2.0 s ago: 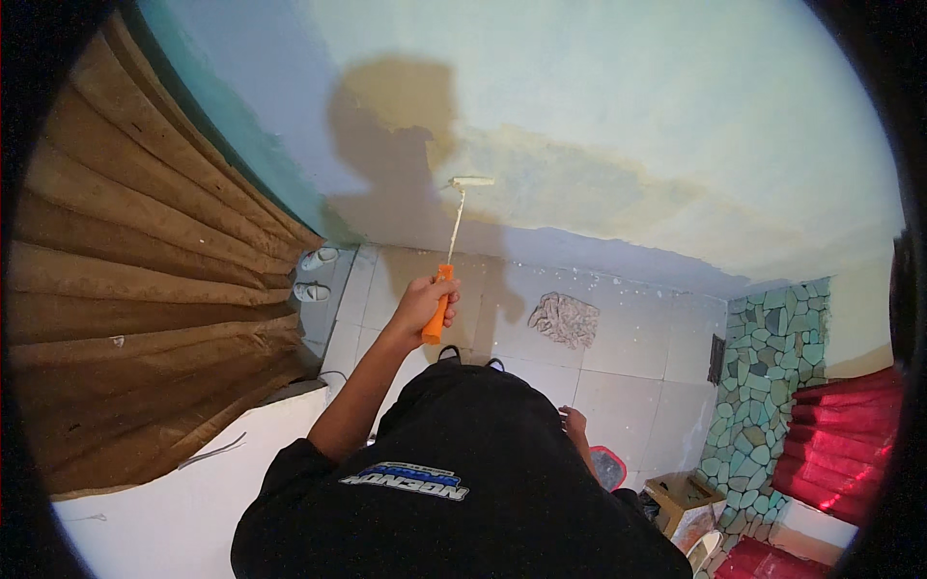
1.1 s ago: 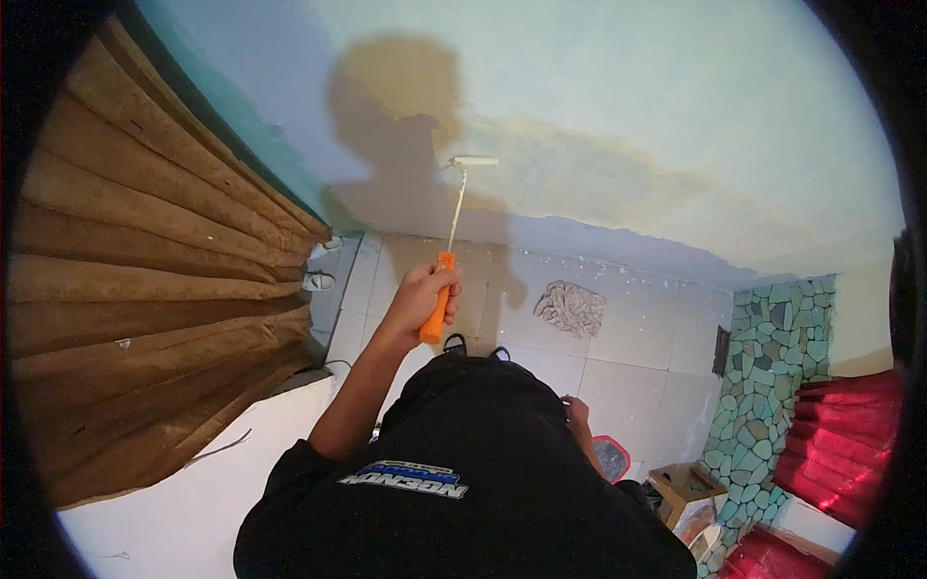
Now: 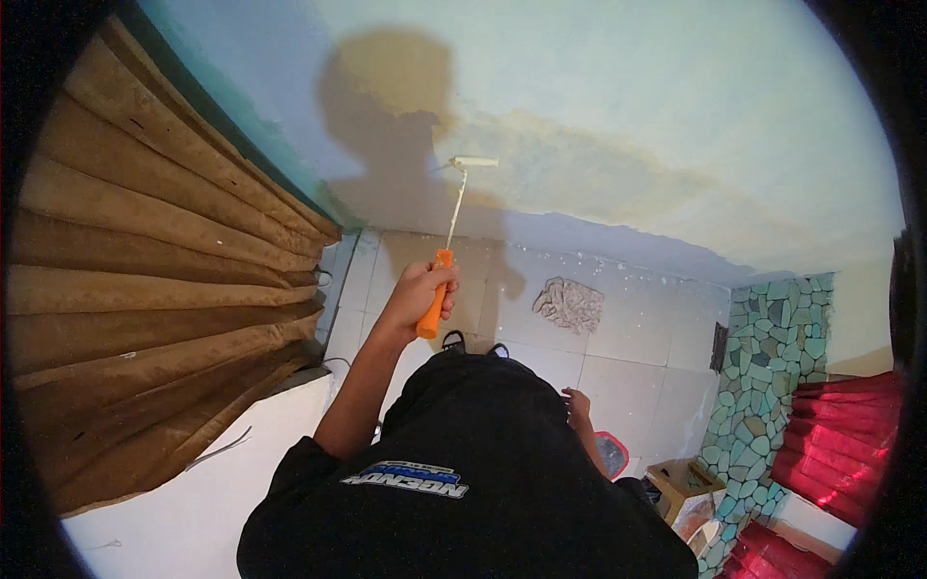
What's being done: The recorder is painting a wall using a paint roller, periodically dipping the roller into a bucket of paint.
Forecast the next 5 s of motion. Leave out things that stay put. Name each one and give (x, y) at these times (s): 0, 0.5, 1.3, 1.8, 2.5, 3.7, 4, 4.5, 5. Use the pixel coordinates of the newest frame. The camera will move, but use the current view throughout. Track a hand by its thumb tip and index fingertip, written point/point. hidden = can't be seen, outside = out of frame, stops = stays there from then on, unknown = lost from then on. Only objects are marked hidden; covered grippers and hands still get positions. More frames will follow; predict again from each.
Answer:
paint roller with orange handle: (448, 248) (461, 240) (458, 237) (380, 234) (412, 237) (400, 226) (373, 237) (413, 232) (424, 231)
left hand: (454, 270)/(450, 280) (468, 254)/(465, 260) (463, 252)/(461, 258) (380, 254)/(386, 268) (417, 255)/(413, 267) (400, 243)/(398, 258) (371, 262)/(376, 280) (416, 246)/(414, 258) (428, 241)/(426, 244)
right hand: (565, 390)/(560, 391) (563, 417)/(560, 418) (553, 428)/(548, 429) (540, 408)/(538, 409) (545, 409)/(541, 410) (542, 405)/(537, 406) (532, 404)/(530, 405) (544, 418)/(538, 419) (542, 437)/(538, 438)

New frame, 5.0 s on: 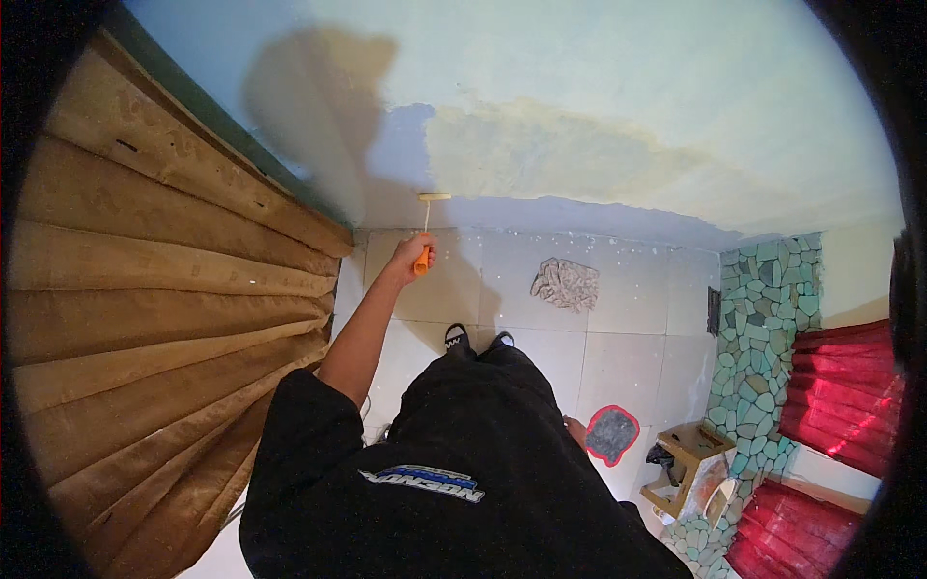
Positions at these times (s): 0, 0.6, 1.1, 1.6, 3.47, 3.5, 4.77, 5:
paint roller with orange handle: (426, 232) (389, 228) (369, 239) (420, 227) (408, 228) (411, 227) (363, 262) (392, 245)
left hand: (431, 241)/(429, 244) (388, 242)/(389, 256) (365, 258)/(378, 270) (429, 237)/(426, 242) (415, 241)/(413, 250) (419, 240)/(417, 247) (367, 296)/(371, 303) (395, 269)/(397, 275)
right hand: (562, 417)/(557, 419) (555, 391)/(552, 391) (553, 396)/(550, 397) (565, 404)/(561, 405) (560, 391)/(555, 393) (559, 393)/(555, 395) (553, 385)/(549, 386) (547, 395)/(545, 394)

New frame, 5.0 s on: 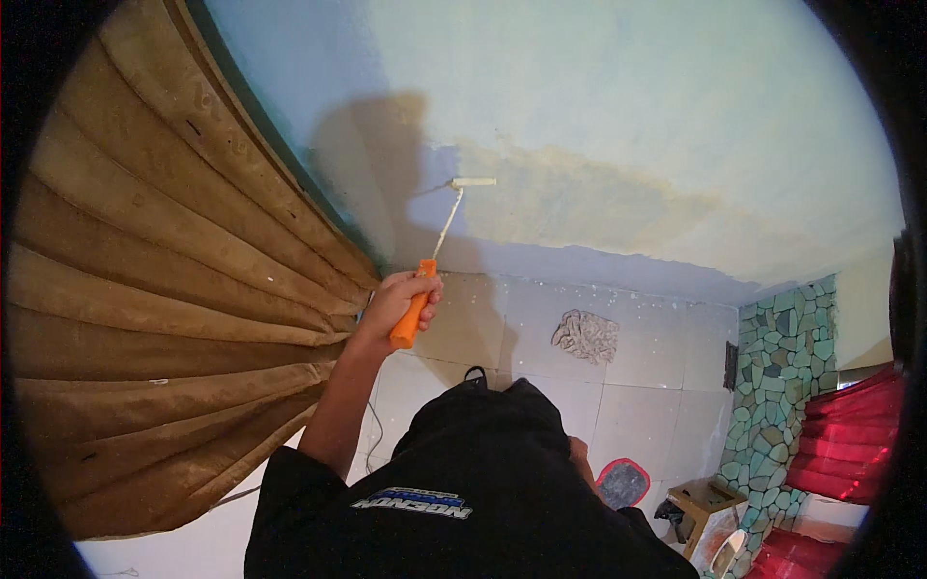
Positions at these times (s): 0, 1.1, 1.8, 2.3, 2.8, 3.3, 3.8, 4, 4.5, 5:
paint roller with orange handle: (432, 261) (431, 264) (453, 268) (471, 269) (480, 286) (550, 348) (633, 437) (646, 465) (678, 495) (711, 534)
left hand: (433, 282)/(433, 289) (434, 284)/(431, 295) (458, 285)/(453, 294) (478, 277)/(476, 278) (487, 301)/(485, 304) (549, 379)/(542, 379) (607, 460)/(602, 453) (617, 484)/(615, 476) (654, 504)/(654, 496) (689, 538)/(690, 532)
right hand: (563, 438)/(561, 438) (564, 437)/(561, 438) (571, 434)/(566, 435) (570, 461)/(565, 462) (563, 466)/(560, 465) (564, 489)/(565, 485) (595, 513)/(590, 509) (599, 519)/(594, 514) (618, 536)/(614, 530) (674, 545)/(670, 538)

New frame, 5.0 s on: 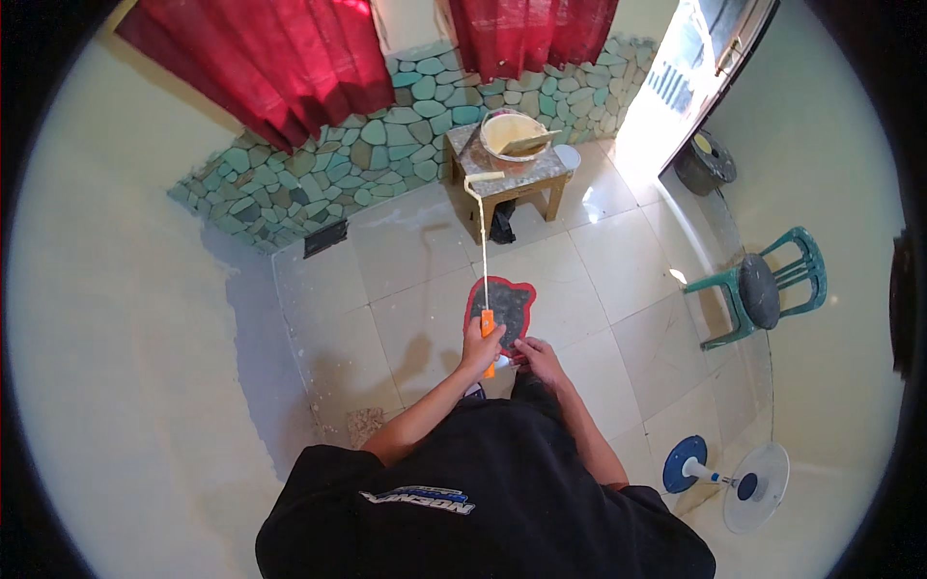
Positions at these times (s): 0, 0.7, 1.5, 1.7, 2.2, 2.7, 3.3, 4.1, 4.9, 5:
paint roller with orange handle: (485, 278) (548, 176) (557, 141) (558, 131) (552, 117) (547, 124) (543, 123) (551, 111) (541, 123) (542, 121)
left hand: (502, 327)/(493, 328) (567, 220)/(560, 218) (505, 174)/(508, 186) (476, 204)/(476, 217) (476, 243)/(481, 255) (485, 218)/(489, 230) (488, 232)/(489, 240) (495, 215)/(488, 224) (488, 231)/(486, 242) (486, 229)/(486, 239)
right hand: (519, 343)/(512, 348) (557, 208)/(551, 217) (568, 150)/(570, 161) (571, 140)/(576, 150) (573, 124)/(575, 124) (557, 128)/(557, 130) (545, 127)/(549, 129) (563, 110)/(564, 119) (545, 126)/(545, 132) (549, 125)/(551, 132)

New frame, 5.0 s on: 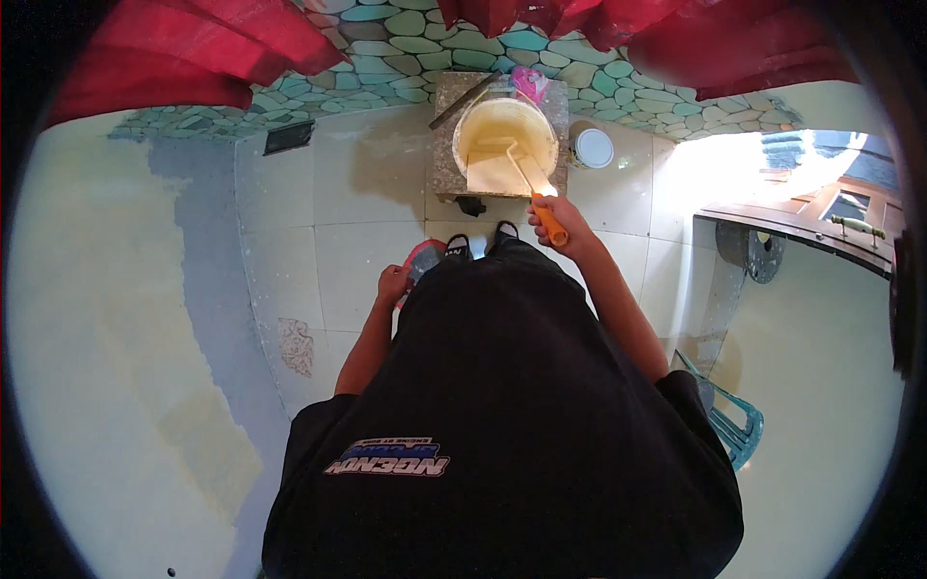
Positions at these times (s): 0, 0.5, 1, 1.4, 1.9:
paint roller with orange handle: (530, 187) (525, 182) (544, 199) (556, 205) (549, 191)
left hand: (408, 267)/(405, 276) (406, 276)/(402, 283) (407, 281)/(405, 289) stops
right hand: (536, 201)/(532, 211) (532, 189)/(527, 199) (554, 216)/(547, 226) (580, 220)/(565, 229) (566, 199)/(554, 209)

